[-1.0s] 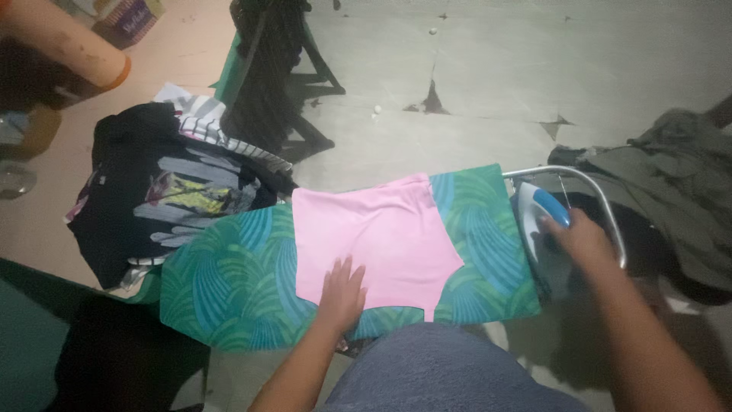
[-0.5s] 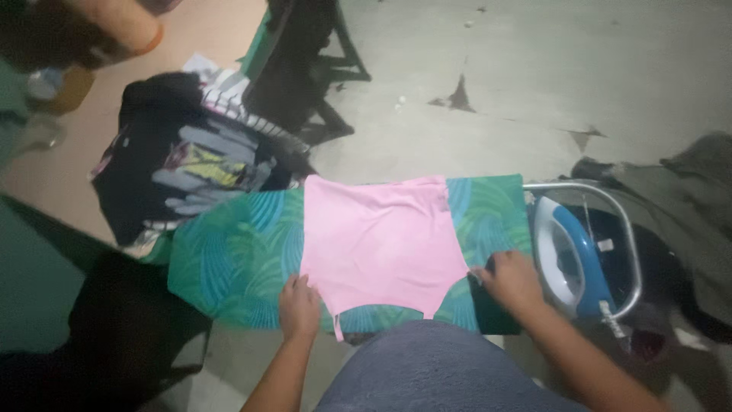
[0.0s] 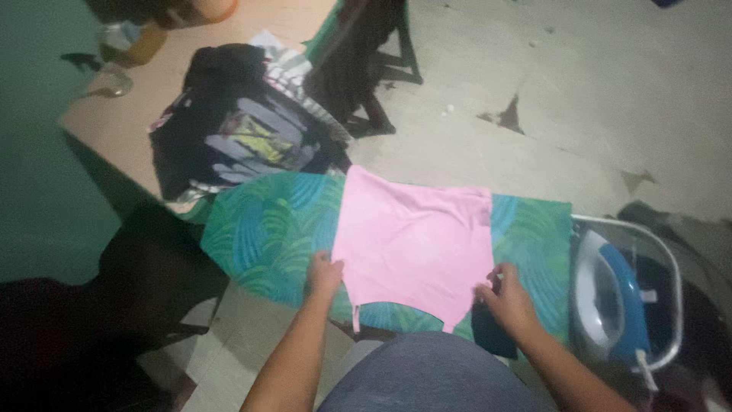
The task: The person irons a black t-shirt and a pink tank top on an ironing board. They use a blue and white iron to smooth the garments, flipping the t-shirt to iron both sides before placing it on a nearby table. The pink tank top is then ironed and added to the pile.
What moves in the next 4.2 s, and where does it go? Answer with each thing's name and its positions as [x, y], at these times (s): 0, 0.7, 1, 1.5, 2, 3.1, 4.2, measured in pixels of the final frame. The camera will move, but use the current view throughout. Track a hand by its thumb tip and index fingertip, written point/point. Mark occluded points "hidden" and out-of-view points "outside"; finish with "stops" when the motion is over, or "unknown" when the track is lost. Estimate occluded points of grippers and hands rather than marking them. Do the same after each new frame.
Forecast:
pink tank top: [413, 248] [310, 113] [276, 99] [237, 103] [246, 112] [220, 117] [220, 117]
left hand: [342, 261]/[331, 257] [167, 111]/[185, 106] [170, 121]/[187, 114] [159, 142]/[173, 139] [183, 140]/[190, 135] [226, 153]/[192, 124] [225, 155]/[187, 124]
right hand: [483, 285]/[494, 277] [416, 31]/[410, 17] [359, 8]/outside [244, 1]/outside [247, 75]/[251, 70] [279, 133]/[279, 82] [291, 130]/[283, 79]

